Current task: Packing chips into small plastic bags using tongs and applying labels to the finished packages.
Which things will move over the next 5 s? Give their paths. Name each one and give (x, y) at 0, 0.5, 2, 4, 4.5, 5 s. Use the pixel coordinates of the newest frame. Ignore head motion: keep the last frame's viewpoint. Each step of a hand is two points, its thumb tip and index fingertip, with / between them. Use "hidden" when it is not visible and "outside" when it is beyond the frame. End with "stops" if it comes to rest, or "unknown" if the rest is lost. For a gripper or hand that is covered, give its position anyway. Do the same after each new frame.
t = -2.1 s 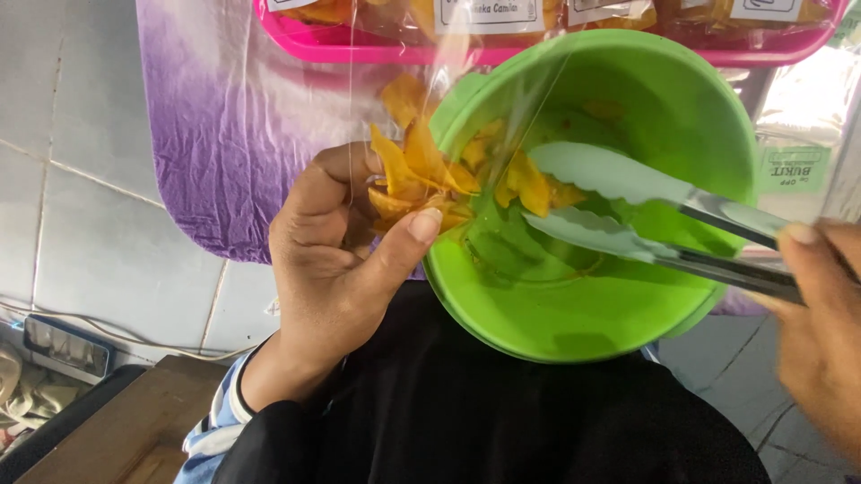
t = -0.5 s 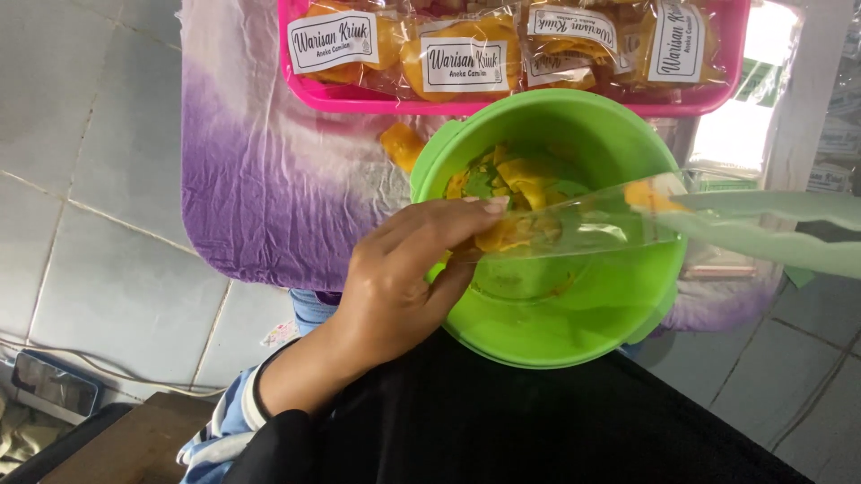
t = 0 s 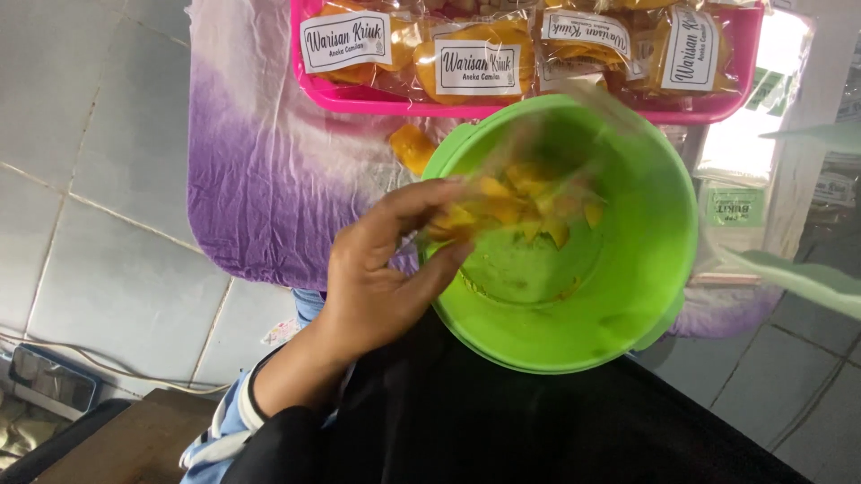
small clear plastic bag of chips: (511, 181) (477, 174) (435, 223) (559, 217) (551, 154) (555, 169)
metal tongs with mint green tips: hidden (685, 251) (673, 257) hidden hidden outside
left hand: (467, 254)/(460, 189) (448, 253)/(423, 193) (432, 298)/(400, 229) (510, 246)/(535, 200) (491, 236)/(481, 159) (516, 236)/(499, 153)

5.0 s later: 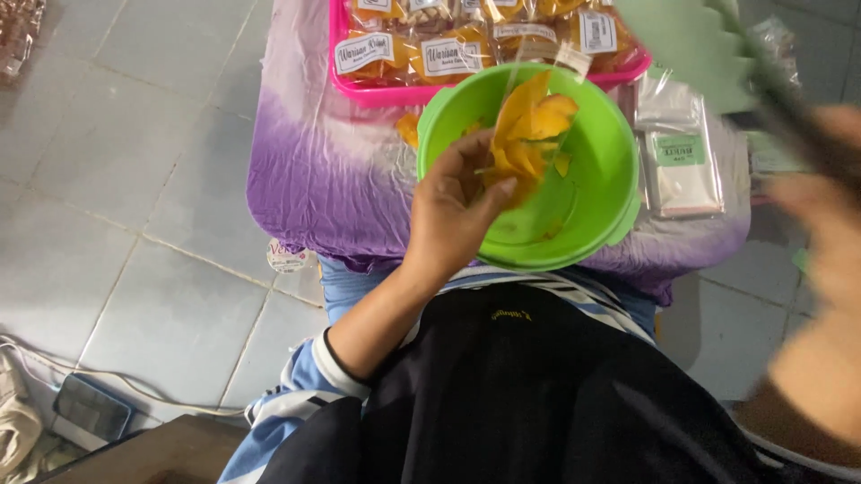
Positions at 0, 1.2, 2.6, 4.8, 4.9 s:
small clear plastic bag of chips: (529, 132) (507, 127) (559, 180) (532, 160) (529, 157)
metal tongs with mint green tips: (747, 87) (690, 114) (658, 121) (682, 172) (679, 168)
left hand: (511, 182)/(494, 128) (496, 167)/(482, 113) (549, 223)/(555, 165) (505, 169)/(512, 142) (501, 171)/(508, 141)
right hand: (751, 189)/(802, 123) (692, 202)/(750, 142) (629, 198)/(685, 130) (821, 203)/(790, 157) (809, 215)/(781, 197)

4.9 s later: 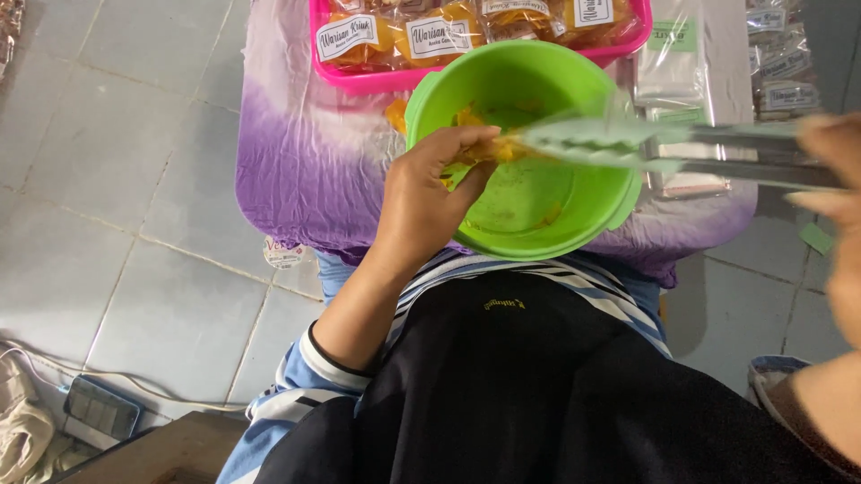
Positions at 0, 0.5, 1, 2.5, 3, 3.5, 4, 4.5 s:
small clear plastic bag of chips: (518, 145) (478, 107) (423, 77) (429, 81) (432, 78) (431, 87) (429, 103) (456, 158)
metal tongs with mint green tips: (679, 149) (760, 113) (644, 146) (669, 168) (636, 136) (622, 141) (611, 186) (653, 193)
left hand: (490, 161)/(495, 129) (453, 138)/(446, 115) (418, 132)/(399, 86) (427, 133)/(408, 86) (429, 130)/(410, 85) (451, 147)/(430, 95) (439, 143)/(424, 113) (461, 218)/(451, 180)
right hand: (820, 195)/(790, 176) (821, 188)/(814, 139) (669, 164)/(655, 105) (734, 179)/(670, 127) (666, 167)/(650, 99) (642, 154)/(621, 103) (633, 208)/(622, 145) (666, 231)/(692, 164)

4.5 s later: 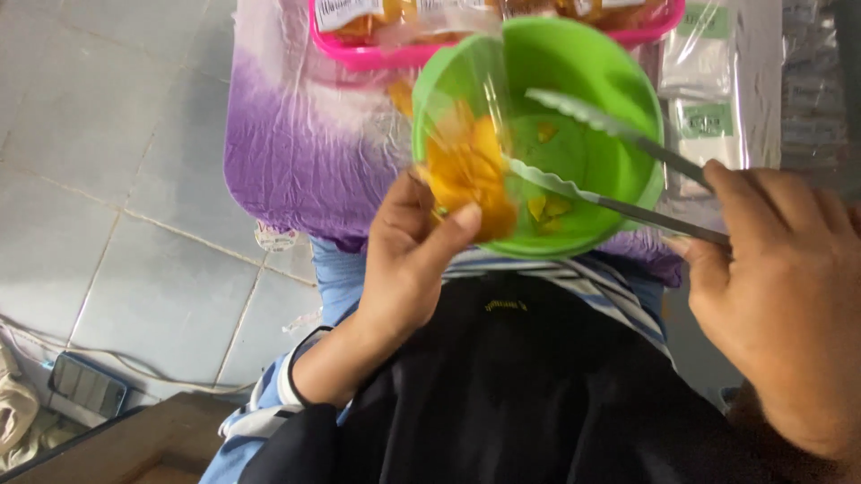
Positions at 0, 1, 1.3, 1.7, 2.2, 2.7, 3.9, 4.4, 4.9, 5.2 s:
small clear plastic bag of chips: (467, 155) (523, 249) (532, 249) (531, 257) (563, 293) (569, 323) (607, 367) (623, 380) (649, 398) (679, 415)
metal tongs with mint green tips: (679, 199) (723, 134) (721, 140) (705, 154) (720, 157) stops
left hand: (470, 221)/(460, 178) (506, 300)/(520, 272) (510, 295)/(527, 255) (512, 295)/(524, 277) (540, 325)/(552, 282) (542, 334)/(559, 311) (594, 366)/(608, 354) (610, 384)/(627, 362) (639, 403)/(650, 385) (665, 426)/(682, 405)
right hand: (688, 239)/(723, 168) (678, 176)/(781, 135) (669, 185)/(765, 145) (666, 202)/(742, 159) (591, 336)/(598, 282) (593, 329)/(593, 320) (654, 360)/(653, 340) (672, 365)/(667, 349) (703, 404)/(700, 376) (726, 416)/(717, 395)

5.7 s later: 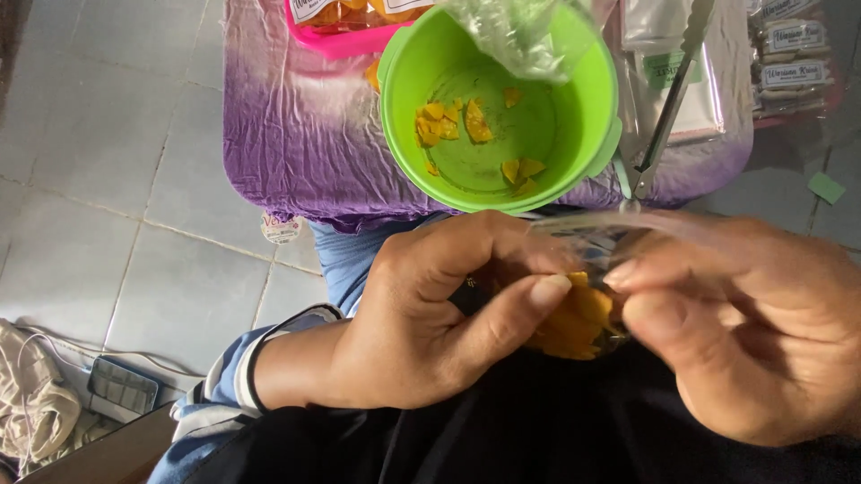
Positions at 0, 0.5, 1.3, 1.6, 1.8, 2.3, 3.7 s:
small clear plastic bag of chips: (579, 293) (578, 296) (574, 284) (567, 283) (565, 278) (559, 277) (555, 245)
left hand: (548, 295)/(559, 271) (538, 306)/(556, 265) (526, 305)/(528, 272) (513, 297)/(522, 272) (534, 284)/(546, 263) (537, 256)/(547, 256) (535, 213)/(617, 243)
right hand: (641, 312)/(624, 276) (631, 301)/(624, 262) (641, 288)/(638, 257) (624, 278)/(626, 260) (613, 289)/(608, 274) (611, 254)/(619, 224) (616, 224)/(625, 178)

